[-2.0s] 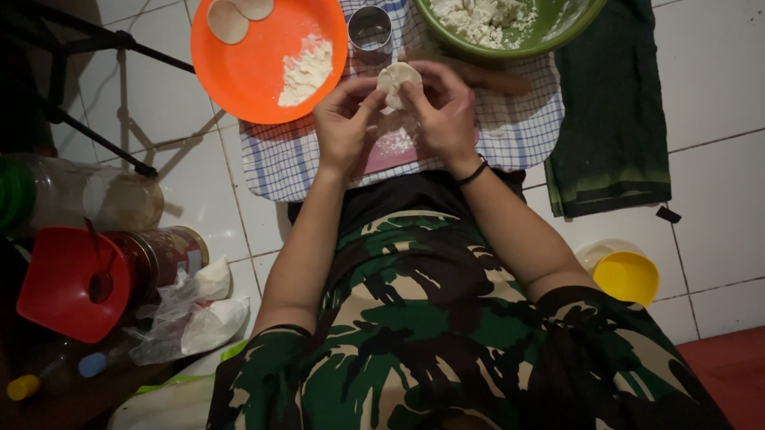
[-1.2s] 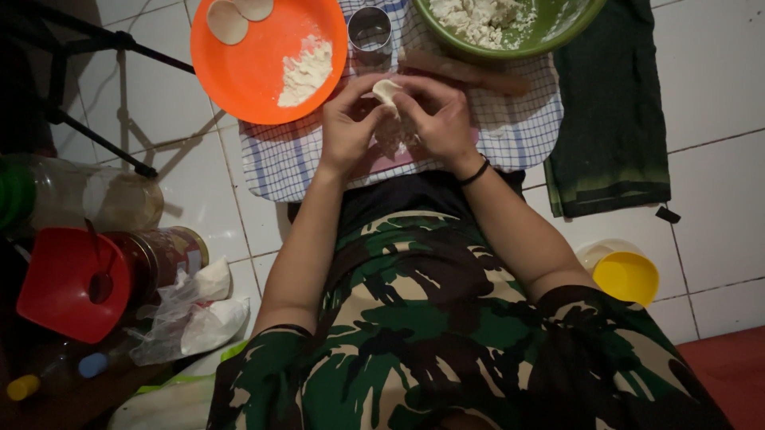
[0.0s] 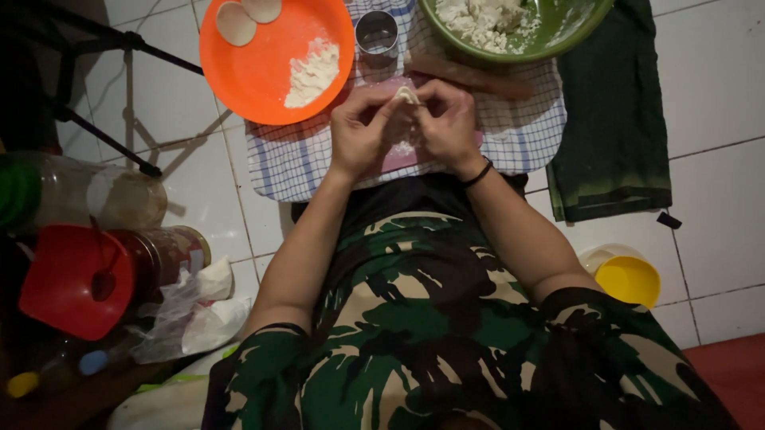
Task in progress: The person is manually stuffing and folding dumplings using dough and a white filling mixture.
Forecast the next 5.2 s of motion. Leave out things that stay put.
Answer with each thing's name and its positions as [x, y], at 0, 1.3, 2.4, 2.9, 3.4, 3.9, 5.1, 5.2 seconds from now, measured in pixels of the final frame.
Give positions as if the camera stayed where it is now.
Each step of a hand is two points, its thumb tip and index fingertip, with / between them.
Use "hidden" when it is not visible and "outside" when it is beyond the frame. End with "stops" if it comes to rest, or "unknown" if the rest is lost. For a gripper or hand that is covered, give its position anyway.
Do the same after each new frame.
small piece of white dough: [406, 96] [388, 90] [396, 106] [400, 93] stops
left hand: [400, 105]/[400, 95] [386, 103]/[381, 79] [395, 104]/[387, 92] [403, 108]/[390, 74] [386, 108]/[386, 83] [392, 114]/[387, 82] [398, 89]/[391, 81] [392, 90]/[386, 83]
right hand: [409, 105]/[407, 101] [401, 119]/[397, 67] [397, 116]/[399, 104] [409, 90]/[404, 74] [402, 115]/[399, 70] [406, 110]/[406, 70] [395, 111]/[405, 61] [393, 110]/[401, 72]

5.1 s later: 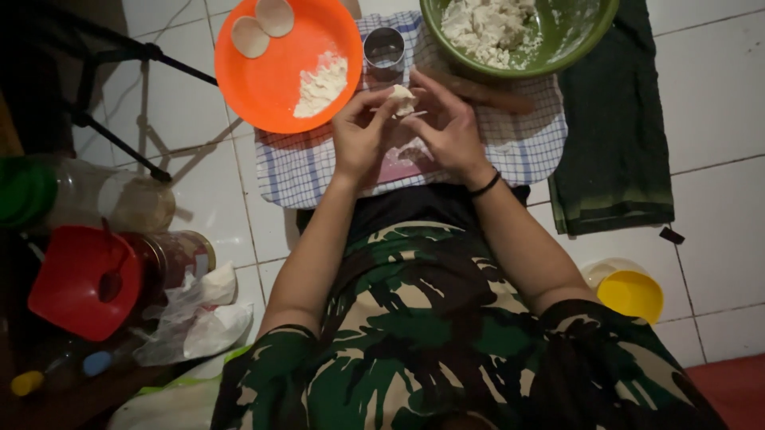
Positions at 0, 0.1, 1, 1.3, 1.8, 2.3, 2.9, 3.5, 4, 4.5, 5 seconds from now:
left hand: [404, 99]/[397, 90] [399, 99]/[392, 92] [406, 113]/[399, 106] [389, 105]/[390, 101] [398, 107]/[397, 97] [393, 97]/[399, 98] [403, 120]/[399, 88] [391, 102]/[393, 86] [396, 121]/[400, 91] [406, 118]/[400, 103] [402, 109]/[397, 89]
right hand: [401, 120]/[412, 71] [399, 118]/[407, 82] [405, 114]/[407, 109] [407, 111]/[405, 90] [401, 122]/[407, 105] [395, 117]/[399, 91] [412, 120]/[409, 93] [401, 113]/[404, 78] [413, 113]/[412, 72] [406, 119]/[407, 112] [400, 121]/[403, 92]

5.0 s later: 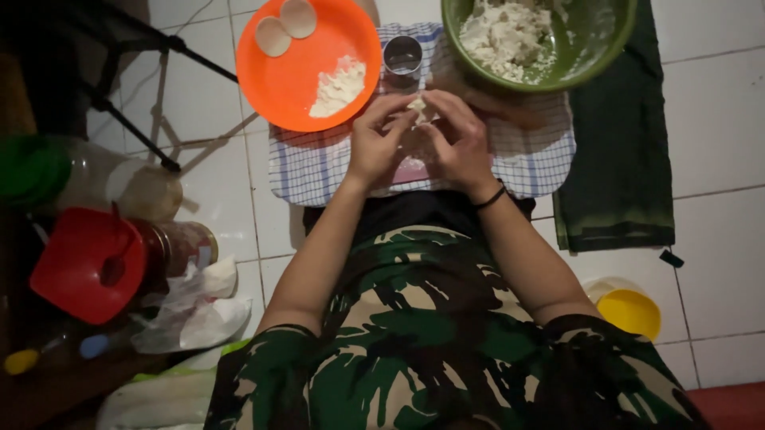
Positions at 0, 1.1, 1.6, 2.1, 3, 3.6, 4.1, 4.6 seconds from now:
small piece of white dough: [417, 109] [415, 112] [420, 115] [418, 116] [417, 113] [449, 106] hidden hidden
right hand: [417, 124]/[422, 96] [415, 124]/[417, 99] [416, 129]/[420, 96] [419, 124]/[421, 116] [430, 118]/[418, 105] [456, 99]/[445, 82] [439, 104]/[433, 110] [474, 91]/[471, 144]

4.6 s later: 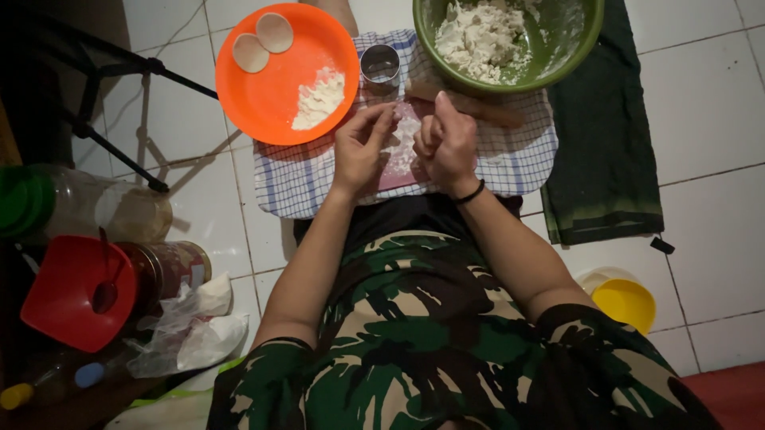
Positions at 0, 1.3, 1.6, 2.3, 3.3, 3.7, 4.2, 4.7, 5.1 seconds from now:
small piece of white dough: hidden hidden [412, 129] hidden [411, 126] [412, 119] [413, 110] [406, 111] [401, 119]
left hand: [389, 107]/[392, 100] [386, 109]/[390, 100] [388, 110]/[395, 102] [384, 110]/[388, 100] [382, 110]/[386, 98] [382, 110]/[386, 99] [388, 112]/[391, 100] [402, 132]/[396, 99] [400, 128]/[393, 109]
right hand: [448, 94]/[450, 146] [441, 97]/[448, 146] [424, 104]/[410, 90] [455, 91]/[448, 140] [419, 112]/[412, 99] [451, 94]/[457, 143] [403, 123]/[414, 91] [403, 131]/[408, 86] [396, 126]/[398, 101]

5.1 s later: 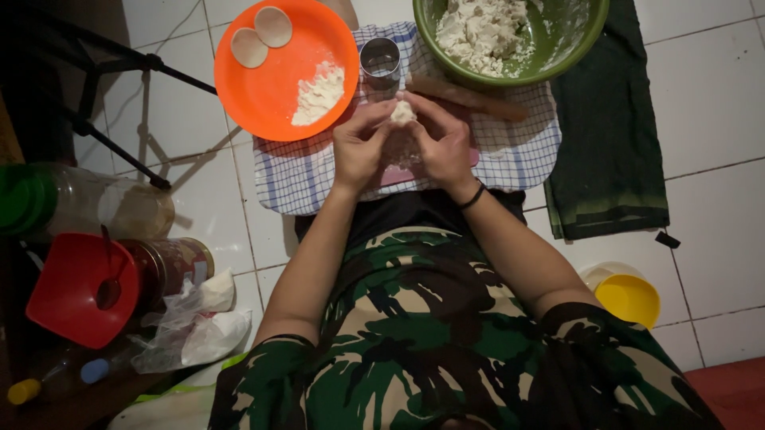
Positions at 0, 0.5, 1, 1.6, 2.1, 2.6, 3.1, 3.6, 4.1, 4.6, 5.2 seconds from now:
small piece of white dough: [403, 113] [402, 106] [402, 120] [404, 113] [407, 122] [411, 119] [417, 118] [409, 131] [402, 115] [401, 115] [402, 126]
left hand: [402, 123]/[395, 103] [391, 108]/[388, 94] [407, 125]/[402, 111] [398, 113]/[402, 96] [416, 136]/[407, 106] [412, 126]/[405, 110] [406, 121]/[402, 99] [430, 157]/[422, 106] [402, 120]/[399, 99] [403, 121]/[399, 101] [405, 134]/[401, 123]
right hand: [397, 121]/[400, 95] [397, 121]/[404, 90] [399, 127]/[400, 111] [398, 124]/[407, 102] [412, 117]/[398, 106] [415, 124]/[395, 107] [422, 112]/[400, 104] [412, 118]/[406, 143] [402, 128]/[402, 100] [403, 128]/[404, 102] [413, 137]/[404, 121]

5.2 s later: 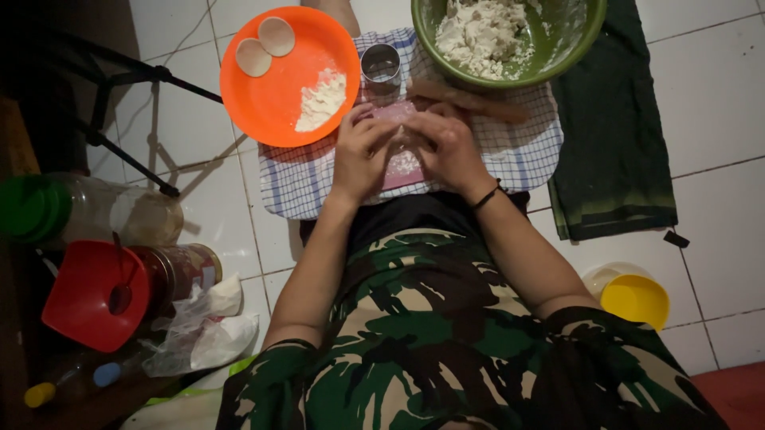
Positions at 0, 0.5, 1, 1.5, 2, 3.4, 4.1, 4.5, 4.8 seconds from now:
left hand: [403, 137]/[400, 126] [400, 138]/[396, 137] [400, 139]/[395, 139] [398, 142]/[398, 131] [397, 146]/[395, 120] [378, 134]/[373, 102] [376, 130]/[376, 100] [375, 130]/[375, 105] [376, 130]/[377, 106]
right hand: [412, 140]/[402, 124] [410, 140]/[402, 136] [415, 141]/[404, 138] [409, 145]/[399, 125] [410, 150]/[397, 122] [396, 163]/[386, 128] [393, 162]/[385, 128] [394, 158]/[388, 127] [392, 167]/[384, 132]

